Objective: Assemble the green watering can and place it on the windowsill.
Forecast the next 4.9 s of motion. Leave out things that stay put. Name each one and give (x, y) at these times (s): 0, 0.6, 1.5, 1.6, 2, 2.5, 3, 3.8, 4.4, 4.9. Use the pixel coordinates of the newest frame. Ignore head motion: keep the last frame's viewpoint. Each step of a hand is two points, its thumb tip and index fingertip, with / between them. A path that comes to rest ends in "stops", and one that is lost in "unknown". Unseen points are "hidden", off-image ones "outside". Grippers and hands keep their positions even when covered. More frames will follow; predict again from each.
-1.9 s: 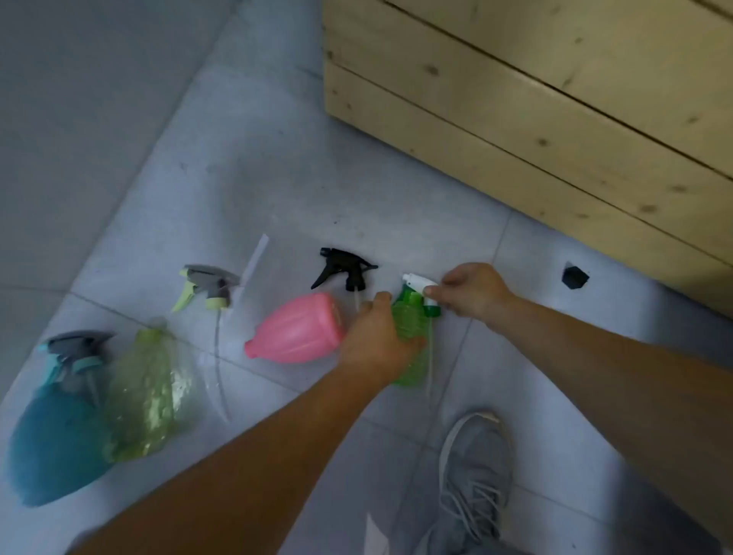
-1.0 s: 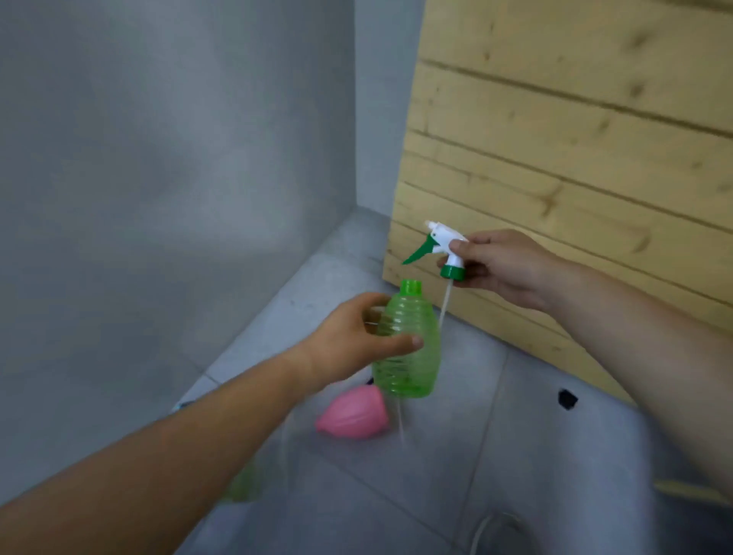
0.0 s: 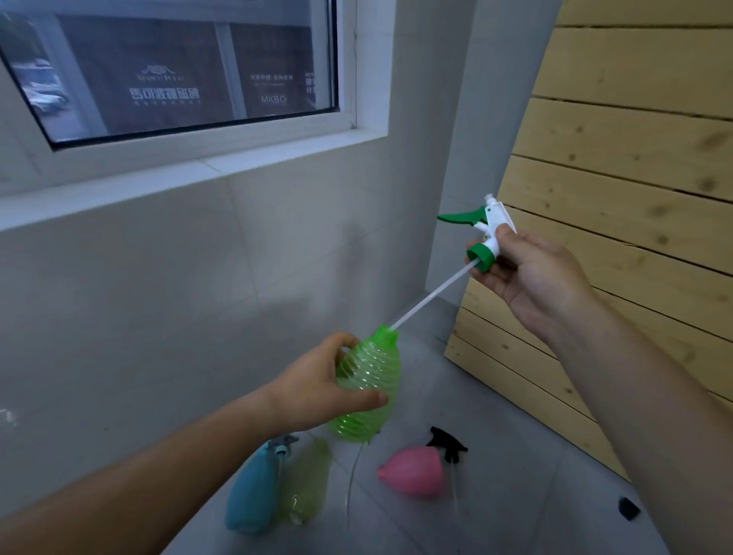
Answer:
green ribbed bottle: (369, 386) (390, 391) (395, 402) (395, 402) (397, 400) (394, 399) (395, 399) (390, 375) (394, 361) (358, 259)
white and green spray head: (491, 224) (418, 292) (423, 294) (424, 291) (426, 292) (423, 295) (423, 296) (409, 275) (414, 256) (359, 168)
left hand: (388, 405)/(369, 357) (406, 400)/(397, 361) (403, 391)/(412, 373) (402, 390)/(412, 373) (407, 388)/(413, 369) (406, 395)/(410, 369) (408, 397)/(408, 366) (417, 369)/(393, 342) (411, 360)/(402, 341) (347, 240)/(351, 248)
right hand: (496, 231)/(483, 235) (414, 323)/(406, 305) (416, 328)/(405, 303) (417, 326)/(404, 302) (406, 315)/(405, 303) (411, 319)/(402, 307) (406, 327)/(402, 309) (405, 303)/(399, 299) (412, 290)/(404, 286) (373, 255)/(371, 228)

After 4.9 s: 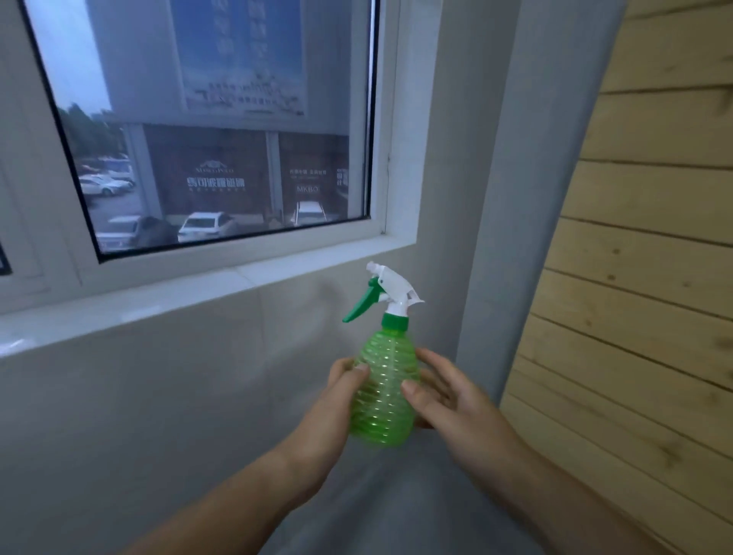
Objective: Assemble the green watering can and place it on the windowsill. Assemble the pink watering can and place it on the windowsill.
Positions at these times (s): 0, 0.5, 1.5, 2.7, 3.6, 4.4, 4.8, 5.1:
green ribbed bottle: (386, 387) (371, 215) (361, 218) stops
white and green spray head: (392, 291) (373, 139) (362, 164) stops
pink bottle: outside outside outside outside outside outside outside (437, 547)
black spray head: outside outside outside outside outside outside (468, 542) (468, 499)
left hand: (374, 363)/(378, 369) (367, 200)/(361, 207) (356, 211)/(334, 212) outside outside outside (445, 554)/(428, 537) (463, 554)/(434, 489)
right hand: (404, 387)/(402, 354) (374, 207)/(384, 205) (370, 218)/(389, 208) outside outside outside (468, 552)/(460, 553) (468, 508)/(458, 509)

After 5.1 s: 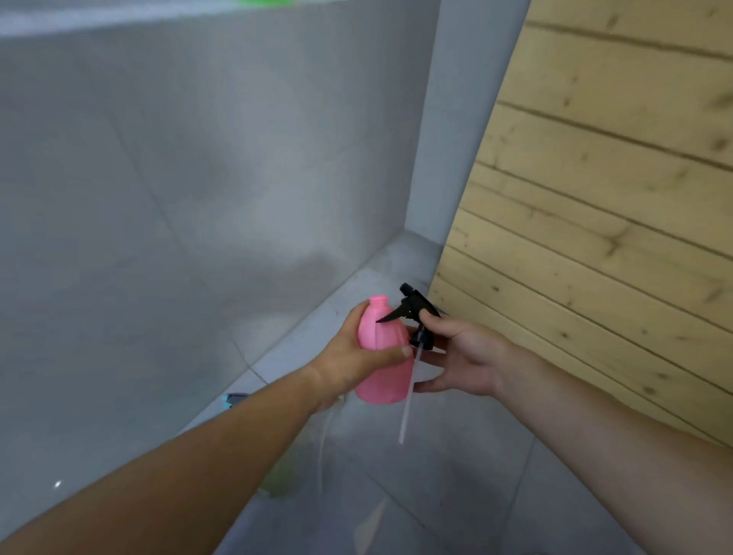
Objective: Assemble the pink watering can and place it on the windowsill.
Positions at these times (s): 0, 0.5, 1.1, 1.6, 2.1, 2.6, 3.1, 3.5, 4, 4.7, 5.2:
pink bottle: (384, 352) (319, 377) (352, 378) (360, 379) (354, 392) (364, 388) (379, 373) (386, 372) (394, 371) (379, 365) (375, 355)
black spray head: (415, 308) (486, 125) (447, 158) (413, 207) (411, 222) (409, 223) (401, 208) (406, 211) (399, 207) (396, 186) (389, 163)
left hand: (408, 354)/(382, 305) (352, 403)/(337, 304) (382, 404)/(367, 314) (389, 390)/(381, 301) (380, 399)/(388, 311) (399, 394)/(387, 306) (410, 388)/(382, 316) (400, 375)/(389, 317) (419, 364)/(391, 312) (398, 329)/(386, 310) (394, 321)/(391, 295)
right hand: (415, 315)/(405, 319) (492, 145)/(476, 151) (436, 189)/(433, 186) (408, 247)/(391, 229) (408, 290)/(385, 248) (396, 277)/(388, 251) (393, 249)/(394, 247) (397, 248)/(397, 250) (396, 243)/(396, 245) (407, 230)/(396, 227) (406, 218)/(383, 215)

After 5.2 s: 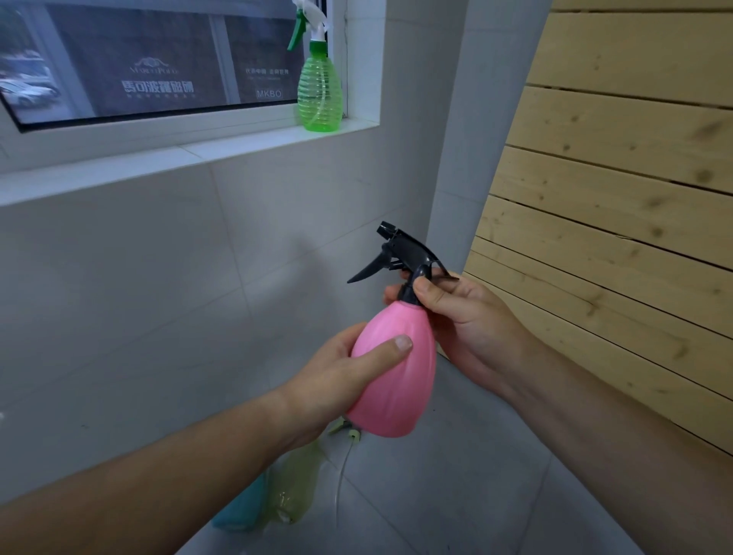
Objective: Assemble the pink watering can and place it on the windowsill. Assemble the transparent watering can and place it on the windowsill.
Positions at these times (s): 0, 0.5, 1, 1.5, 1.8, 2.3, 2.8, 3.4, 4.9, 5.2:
pink bottle: (393, 370) (392, 369) (389, 371) (376, 345) (331, 243) (268, 87) (270, 98) stops
black spray head: (404, 253) (407, 257) (401, 253) (384, 228) (303, 118) outside (245, 1) (248, 7) stops
transparent yellowish bottle: (293, 483) (293, 483) (293, 483) (293, 483) hidden hidden hidden hidden (299, 503) (302, 507)
left hand: (406, 345)/(404, 332) (418, 345)/(398, 330) (394, 337)/(397, 329) (388, 304)/(380, 302) (317, 212)/(323, 214) (264, 72)/(257, 67) (265, 81)/(254, 80) (267, 90)/(228, 82) (318, 462)/(298, 449) (323, 463)/(304, 453)
right hand: (414, 283)/(400, 280) (412, 287)/(400, 286) (410, 283)/(397, 283) (404, 275)/(394, 272) (336, 230)/(345, 192) (281, 77)/(285, 51) (278, 83)/(283, 64) (289, 88)/(302, 71) (345, 422)/(362, 416) (343, 429)/(361, 429)

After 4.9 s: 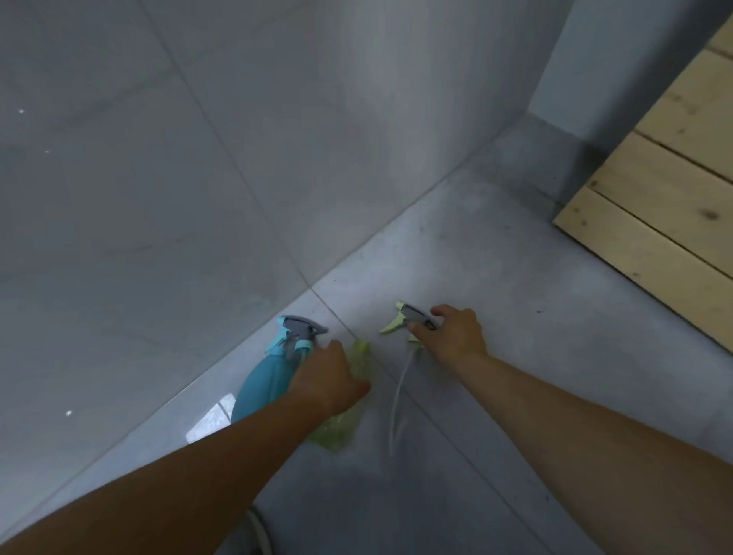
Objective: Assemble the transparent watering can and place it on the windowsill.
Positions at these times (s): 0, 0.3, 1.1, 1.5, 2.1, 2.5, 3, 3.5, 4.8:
transparent yellowish bottle: (346, 403) (350, 406) (413, 359) hidden hidden hidden hidden hidden hidden
grey and pale green spray head: (415, 318) (413, 322) (620, 162) hidden hidden hidden hidden hidden hidden
left hand: (368, 379)/(341, 355) (376, 381)/(349, 360) (499, 373)/(433, 275) unknown
right hand: (408, 326)/(432, 314) (403, 332)/(430, 331) (637, 174)/(626, 193) unknown

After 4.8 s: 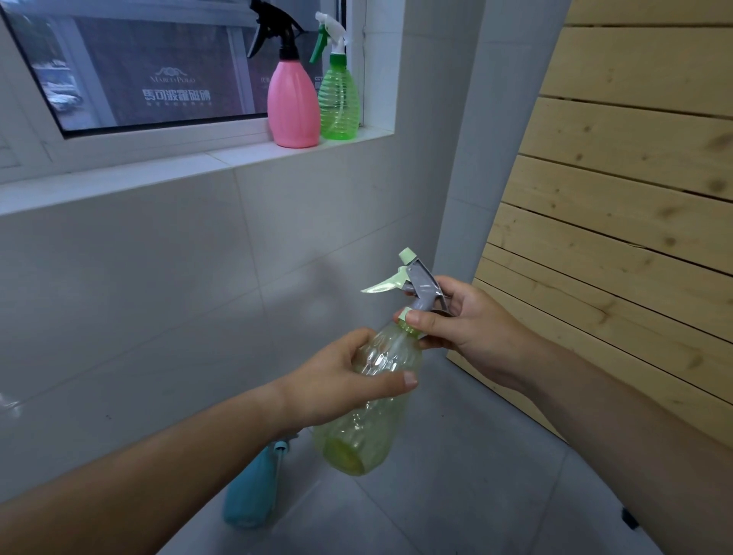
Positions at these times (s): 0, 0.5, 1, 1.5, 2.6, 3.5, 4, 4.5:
transparent yellowish bottle: (369, 400) (365, 396) (361, 395) (372, 393) (348, 335) (222, 93) (224, 99) (225, 101)
grey and pale green spray head: (418, 280) (425, 280) (409, 272) (402, 254) (349, 207) outside outside outside
left hand: (414, 377)/(395, 360) (412, 362)/(388, 351) (409, 362)/(391, 352) (394, 315)/(413, 351) (364, 288)/(365, 301) (228, 71)/(212, 75) (232, 89)/(211, 87) (226, 91)/(182, 85)
right hand: (404, 317)/(399, 289) (401, 309)/(402, 292) (402, 306)/(398, 290) (406, 289)/(379, 287) (383, 280)/(377, 272) (222, 79)/(228, 59) (228, 99)/(220, 70) (247, 116)/(261, 96)

